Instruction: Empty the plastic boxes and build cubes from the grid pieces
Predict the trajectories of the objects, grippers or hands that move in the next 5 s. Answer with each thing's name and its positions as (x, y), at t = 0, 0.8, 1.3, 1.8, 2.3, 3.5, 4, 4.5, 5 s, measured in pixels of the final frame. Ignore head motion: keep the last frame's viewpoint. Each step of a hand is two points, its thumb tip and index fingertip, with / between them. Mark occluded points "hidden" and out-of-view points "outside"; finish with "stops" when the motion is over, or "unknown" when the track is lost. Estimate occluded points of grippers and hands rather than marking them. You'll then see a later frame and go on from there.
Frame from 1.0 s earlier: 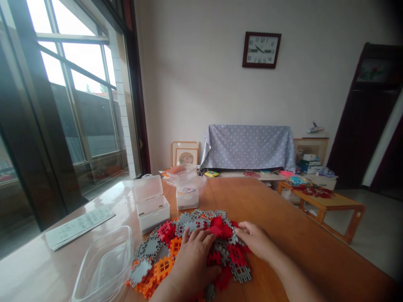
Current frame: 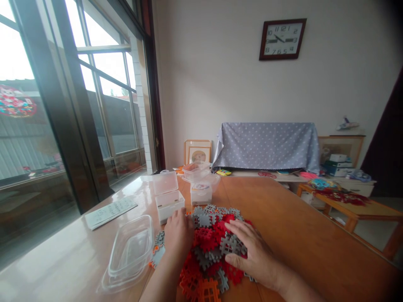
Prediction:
pile of red, grey and orange grid pieces: (207, 248) (208, 246) (209, 245) (215, 242) (214, 243) (212, 248) stops
left hand: (187, 217)/(187, 212) (188, 217)/(180, 223) (193, 211)/(191, 221) (193, 203)/(202, 210) (191, 203)/(208, 203) (183, 202)/(194, 206) (212, 229)/(215, 217) (214, 232)/(217, 232) (204, 225)/(205, 220)
right hand: (229, 258)/(227, 226) (215, 286)/(203, 247) (214, 296)/(206, 244) (213, 284)/(213, 232) (223, 253)/(225, 220) (213, 296)/(204, 246) (243, 227)/(240, 218) (243, 233)/(241, 227) (249, 223)/(243, 218)

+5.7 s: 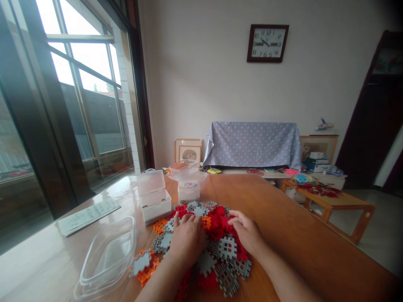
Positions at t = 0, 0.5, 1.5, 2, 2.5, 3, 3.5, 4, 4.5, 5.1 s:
red grid piece: hidden hidden (215, 223) (212, 225) (214, 220) (221, 222) (253, 224) hidden hidden (252, 226)
left hand: (205, 230)/(206, 233) (203, 232)/(203, 229) (203, 235)/(205, 235) (202, 217)/(203, 221) (210, 219)/(206, 220) (215, 222)/(213, 221) (209, 227)/(211, 228) (236, 266)/(235, 237) (215, 249)/(217, 240) (199, 230)/(204, 229)
right hand: (234, 221)/(229, 213) (237, 224)/(234, 210) (232, 223)/(227, 218) (235, 221)/(231, 218) (220, 236)/(222, 210) (227, 226)/(227, 210) (254, 230)/(252, 219) (247, 220)/(243, 214) (242, 230)/(238, 231) (237, 237)/(237, 244)

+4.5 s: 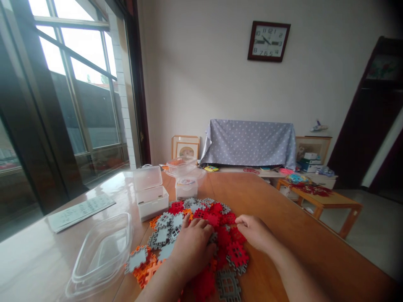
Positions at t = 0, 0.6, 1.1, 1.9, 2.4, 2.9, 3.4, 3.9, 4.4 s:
left hand: (213, 245)/(216, 237) (197, 226)/(202, 225) (240, 271)/(236, 242) (218, 260)/(224, 260) (209, 228)/(216, 228) (198, 194)/(195, 193) (201, 202)/(197, 200) (200, 205)/(197, 203) (206, 206)/(204, 206)
right hand: (240, 226)/(235, 227) (234, 233)/(234, 240) (244, 222)/(240, 227) (241, 221)/(239, 227) (255, 215)/(251, 211) (252, 225)/(245, 218) (252, 226)/(244, 217) (221, 234)/(218, 223) (209, 252)/(211, 239)

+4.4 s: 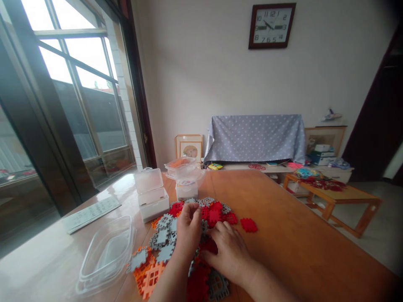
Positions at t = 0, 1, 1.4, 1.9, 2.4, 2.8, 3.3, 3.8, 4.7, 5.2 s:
red grid piece: (209, 244) (220, 225) (219, 221) (232, 221) (248, 222) (248, 223) (249, 224) (249, 225) hidden hidden
red grid piece: hidden hidden hidden hidden hidden hidden hidden (214, 221) (213, 215) (242, 215)
left hand: (201, 209)/(200, 208) (208, 209)/(207, 210) (220, 218)/(216, 218) (221, 217)/(220, 216) (215, 213)/(213, 215) (215, 213)/(213, 215) (205, 212)/(205, 210) (209, 226)/(214, 229) (212, 216)/(208, 213) (220, 217)/(216, 214)
right hand: (204, 254)/(207, 241) (227, 216)/(225, 224) (229, 219)/(227, 206) (234, 227)/(227, 208) (251, 228)/(246, 212) (250, 230)/(244, 215) (233, 223)/(227, 209) (218, 227)/(214, 216) (223, 226)/(221, 211) (241, 221)/(238, 204)

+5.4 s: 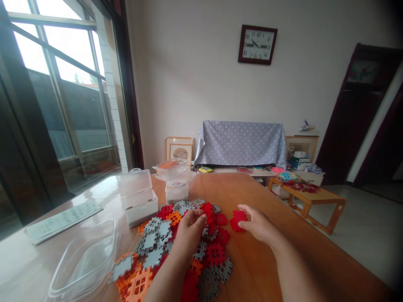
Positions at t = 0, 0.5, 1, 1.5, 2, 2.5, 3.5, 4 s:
red grid piece: (240, 216) (238, 222) stops
left hand: (209, 215)/(205, 215) (207, 214)/(204, 216) (197, 214)/(197, 211) (200, 215)/(197, 213) (195, 213)/(194, 211) (202, 232)/(210, 227) (183, 218)/(186, 215) (194, 225)/(200, 221)
right hand: (241, 222)/(238, 206) (240, 229)/(235, 211) (233, 222)/(228, 214) (223, 273)/(217, 248) (218, 271)/(213, 245) (219, 231)/(211, 223) (203, 230)/(201, 222) (207, 228)/(199, 220)

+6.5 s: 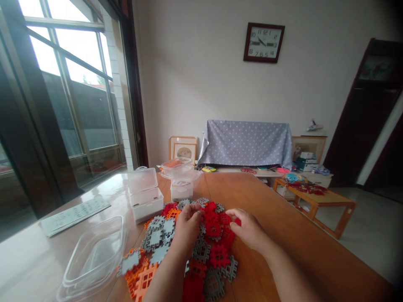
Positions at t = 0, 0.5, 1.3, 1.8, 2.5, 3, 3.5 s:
red grid piece: (211, 206) (211, 206) (211, 206) (212, 210) (214, 219) (231, 216) (244, 218)
left hand: (203, 212)/(202, 209) (185, 209)/(183, 202) (190, 208)/(189, 205) (191, 207)/(191, 206) (212, 216)/(211, 216) (219, 217)/(215, 218) (215, 213)/(211, 217)
right hand: (233, 223)/(225, 214) (220, 223)/(216, 210) (219, 210)/(209, 201) unknown

